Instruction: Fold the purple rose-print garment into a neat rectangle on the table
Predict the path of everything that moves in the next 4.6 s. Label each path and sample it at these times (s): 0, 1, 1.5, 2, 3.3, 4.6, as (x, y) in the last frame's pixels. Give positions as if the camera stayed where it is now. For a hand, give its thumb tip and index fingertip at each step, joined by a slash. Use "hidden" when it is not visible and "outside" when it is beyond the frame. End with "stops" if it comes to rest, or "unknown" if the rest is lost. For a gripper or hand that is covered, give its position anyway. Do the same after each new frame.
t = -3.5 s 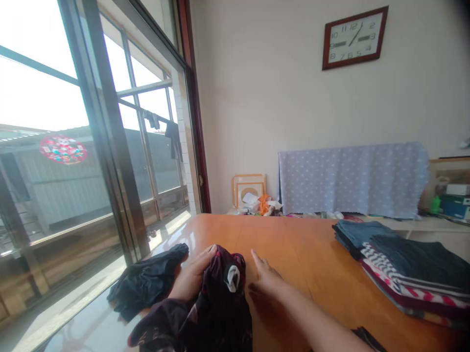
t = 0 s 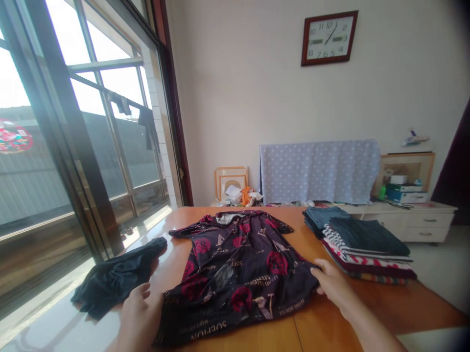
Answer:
purple rose-print garment: (236, 266) (241, 274) (234, 276) (236, 270) (239, 277) (241, 277)
left hand: (163, 288)/(152, 284) (225, 317)/(220, 327) (299, 341)/(285, 294) (282, 275)/(282, 280) (291, 303)/(288, 308) (262, 277)/(284, 272)
right hand: (311, 266)/(313, 261) (345, 300)/(337, 288) (317, 272)/(318, 280) (299, 312)/(293, 316) (335, 275)/(327, 273) (302, 298)/(301, 304)

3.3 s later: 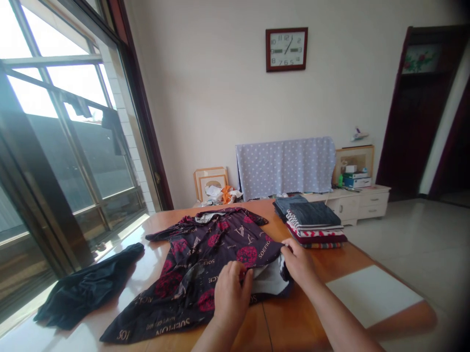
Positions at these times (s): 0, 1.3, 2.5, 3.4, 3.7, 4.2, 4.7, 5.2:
left hand: (249, 273)/(249, 278) (227, 258)/(246, 251) (242, 256)/(261, 250) (244, 297)/(241, 300) (244, 302)/(240, 301) (231, 314)/(233, 302) (201, 337)/(205, 317) (132, 332)/(128, 331)
right hand: (285, 248)/(281, 248) (260, 269)/(261, 275) (279, 272)/(274, 268) (303, 283)/(296, 275) (319, 287)/(315, 286) (311, 281)/(306, 276) (235, 295)/(233, 301) (230, 306)/(225, 301)

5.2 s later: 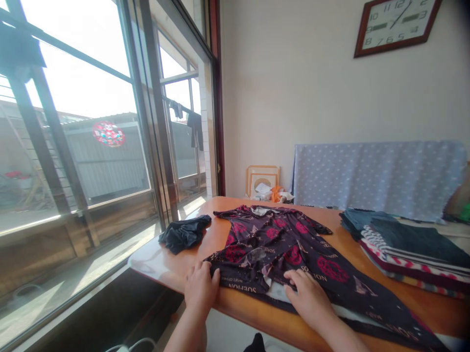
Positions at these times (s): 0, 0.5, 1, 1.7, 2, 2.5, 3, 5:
purple rose-print garment: (275, 249) (273, 249) (276, 252) (273, 252) (275, 251) (275, 257) (272, 259) hidden
left hand: (216, 269)/(211, 268) (204, 260)/(204, 264) (187, 258)/(184, 257) (237, 276)/(239, 273) (261, 297)/(265, 294) (263, 299)/(254, 307) (257, 291)/(249, 304) (195, 237)/(190, 232)
right hand: (290, 288)/(285, 282) (294, 278)/(293, 284) (299, 291)/(302, 300) (349, 304)/(343, 303) (375, 325)/(362, 316) outside/(387, 350) (387, 347)/(384, 351) unknown

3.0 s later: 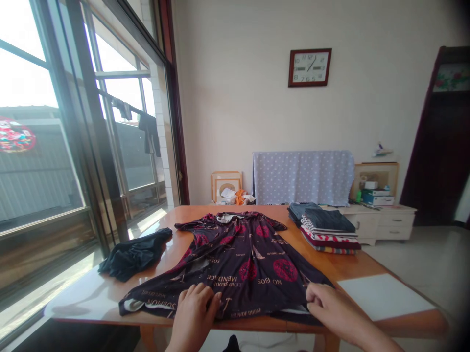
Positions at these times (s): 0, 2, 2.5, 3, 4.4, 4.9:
left hand: (219, 294)/(212, 309) (152, 256)/(146, 251) (144, 251)/(138, 248) (158, 231)/(152, 228) (215, 221)/(210, 213) (177, 230)/(179, 228)

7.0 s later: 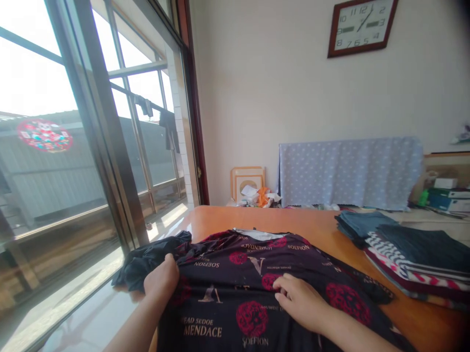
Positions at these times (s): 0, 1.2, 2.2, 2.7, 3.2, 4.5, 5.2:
purple rose-print garment: (261, 298) (260, 271) (259, 268) (256, 270) (255, 269) (279, 279) (289, 316)
left hand: (174, 262)/(174, 264) (205, 228)/(205, 229) (231, 228)/(229, 230) (230, 223)/(229, 222) (237, 226)/(232, 220) unknown
right hand: (281, 298)/(275, 294) (276, 291)/(272, 286) (284, 227)/(283, 231) (282, 230)/(283, 229) (281, 222)/(281, 219) (394, 287)/(394, 292) outside

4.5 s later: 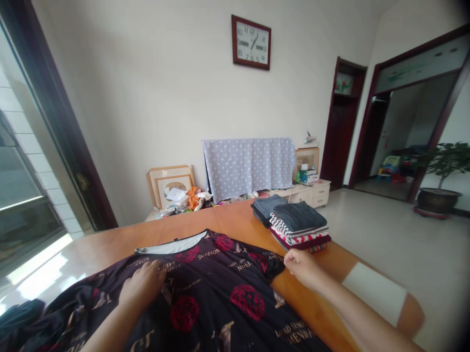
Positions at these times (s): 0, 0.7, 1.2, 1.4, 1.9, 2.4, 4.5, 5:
purple rose-print garment: (198, 308) outside outside outside outside outside outside outside
right hand: (286, 262)/(287, 267) (324, 344)/outside outside outside (281, 293)/(281, 291) (282, 251)/(278, 251) (235, 300)/(232, 304) (236, 305)/(237, 305)

